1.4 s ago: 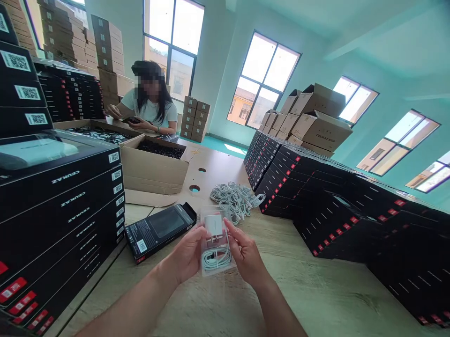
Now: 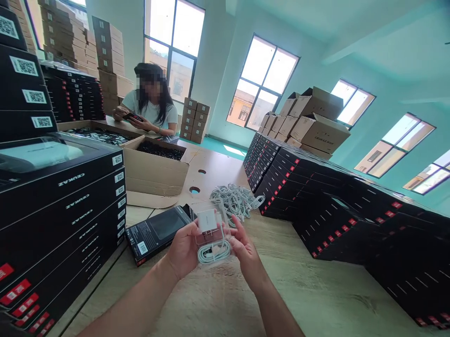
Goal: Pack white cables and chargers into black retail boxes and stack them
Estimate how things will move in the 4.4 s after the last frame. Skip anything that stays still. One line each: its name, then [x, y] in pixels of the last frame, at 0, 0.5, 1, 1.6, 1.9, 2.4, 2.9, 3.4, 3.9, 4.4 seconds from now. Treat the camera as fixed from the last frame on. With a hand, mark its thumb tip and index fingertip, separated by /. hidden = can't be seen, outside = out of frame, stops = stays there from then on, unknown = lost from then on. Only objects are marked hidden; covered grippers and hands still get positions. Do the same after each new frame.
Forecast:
black retail box: [159, 233] [159, 233] [163, 227] [178, 231] [182, 231] [205, 241] [232, 244] [228, 242] [229, 246] [227, 247]
clear tray with white charger and cable: [211, 238] [212, 240] [230, 237] [235, 217] [237, 219] [245, 233] [245, 224] [227, 245] stops
left hand: [204, 233]/[218, 211] [208, 234]/[219, 221] [203, 217]/[195, 204] [206, 237]/[211, 205] [207, 240]/[214, 205] [223, 259]/[230, 215] [224, 257]/[217, 209] [220, 235]/[219, 215] [219, 232]/[223, 218] [217, 233]/[230, 232]
right hand: [231, 238]/[232, 216] [221, 253]/[219, 228] [252, 222]/[244, 218] [259, 221]/[259, 208] [263, 224]/[259, 208] [243, 246]/[240, 233] [260, 225]/[253, 218] [257, 229]/[256, 225] [250, 234]/[249, 232] [247, 238]/[240, 235]

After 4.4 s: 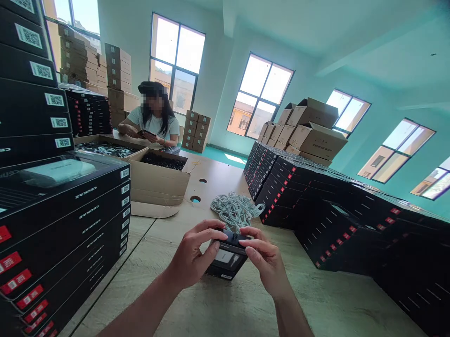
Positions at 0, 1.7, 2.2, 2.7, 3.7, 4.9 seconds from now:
black retail box: [226, 256] outside outside [119, 154] stops
black retail box: hidden hidden hidden hidden [194, 224] [204, 247]
right hand: [246, 247]/[239, 243] [19, 203]/[67, 151] outside [223, 212]/[229, 192] [196, 258]/[201, 232] [224, 262]/[223, 233]

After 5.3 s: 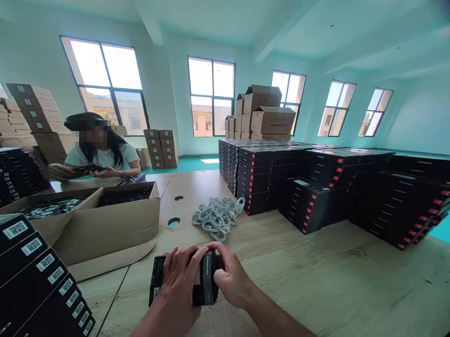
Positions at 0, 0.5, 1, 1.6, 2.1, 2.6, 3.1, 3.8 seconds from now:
black retail box: [184, 279] [179, 269] [180, 267] [142, 284] stops
clear tray with white charger: hidden hidden hidden [222, 265] [203, 259] [205, 269] [209, 276] [204, 284]
left hand: [190, 291]/[209, 250] [184, 277]/[193, 242] [187, 273]/[197, 239] [188, 250]/[176, 234] [203, 253]/[196, 251] [208, 261]/[194, 251] [207, 280]/[207, 271] [199, 299]/[186, 263]
right hand: [218, 279]/[204, 253] [220, 265]/[212, 242] [205, 262]/[205, 259] [232, 235]/[232, 239] [209, 263]/[215, 270] [215, 269]/[216, 284] [225, 251]/[227, 263] [223, 289]/[227, 300]

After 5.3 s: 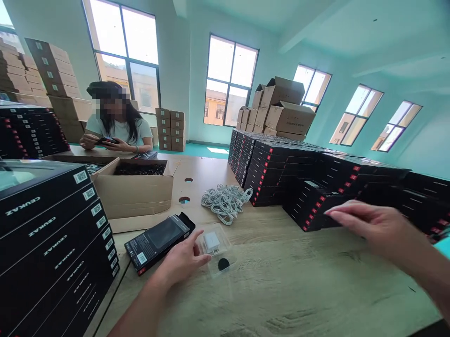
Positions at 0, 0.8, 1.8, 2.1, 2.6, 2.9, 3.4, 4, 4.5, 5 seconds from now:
clear tray with white charger: [216, 252] [209, 254] [220, 263] stops
coiled white cable: hidden hidden [221, 233] [221, 230] [219, 240] [224, 244] [214, 240] [212, 234] [217, 240] [219, 240]
left hand: [209, 256]/[204, 232] [205, 261]/[204, 233] [216, 232]/[214, 245] [222, 242]/[218, 239] [217, 251]/[219, 243] [218, 255]/[223, 242] [219, 259]/[223, 242] [220, 244]/[219, 237] [212, 247]/[220, 240] [227, 242]/[217, 250]

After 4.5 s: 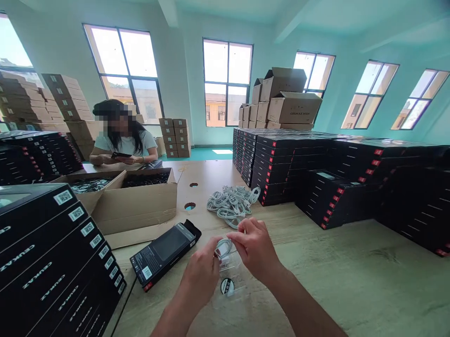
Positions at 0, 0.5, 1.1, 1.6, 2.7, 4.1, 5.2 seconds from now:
coiled white cable: [224, 249] [225, 249] [229, 255] [226, 253] [228, 260] [223, 248] [229, 242]
left hand: [218, 256]/[227, 248] [232, 251]/[224, 260] [231, 248]/[231, 268] [231, 250]/[226, 270] [230, 248]/[220, 271] [221, 259]/[216, 256] [227, 242]/[224, 250]
right hand: [237, 237]/[227, 236] [240, 240]/[237, 243] [233, 238]/[231, 243] [234, 239]/[231, 246] [240, 253]/[240, 255] [236, 242]/[229, 237] [242, 236]/[239, 243]

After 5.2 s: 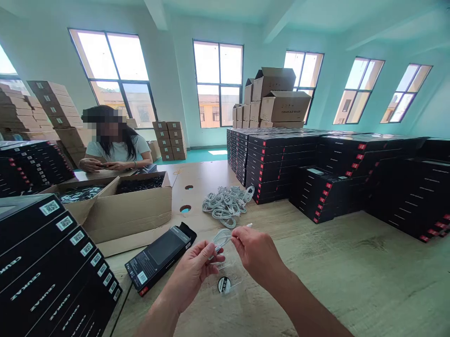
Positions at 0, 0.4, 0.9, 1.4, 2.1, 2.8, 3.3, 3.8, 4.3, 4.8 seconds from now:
clear tray with white charger: [224, 273] [224, 273] [224, 273] [224, 273] [220, 237] [212, 236] [203, 238] [209, 241] [206, 242] [197, 241]
coiled white cable: [221, 242] [221, 246] [222, 244] [236, 243] [239, 241] [230, 244] [216, 248] [218, 254] [214, 255] [207, 254]
left hand: [218, 243]/[217, 250] [222, 246]/[221, 247] [217, 243]/[219, 241] [223, 240]/[224, 251] [214, 249]/[210, 243] [213, 241]/[209, 232] [209, 242]/[207, 232] [214, 246]/[213, 236] [215, 247]/[210, 238] [202, 244]/[196, 226]
right hand: [233, 235]/[231, 242] [225, 233]/[225, 241] [225, 236]/[223, 232] [235, 223]/[231, 221] [245, 219]/[233, 218] [237, 223]/[228, 215] [215, 242]/[220, 217] [221, 242]/[218, 235] [213, 250]/[211, 241] [223, 237]/[225, 236]

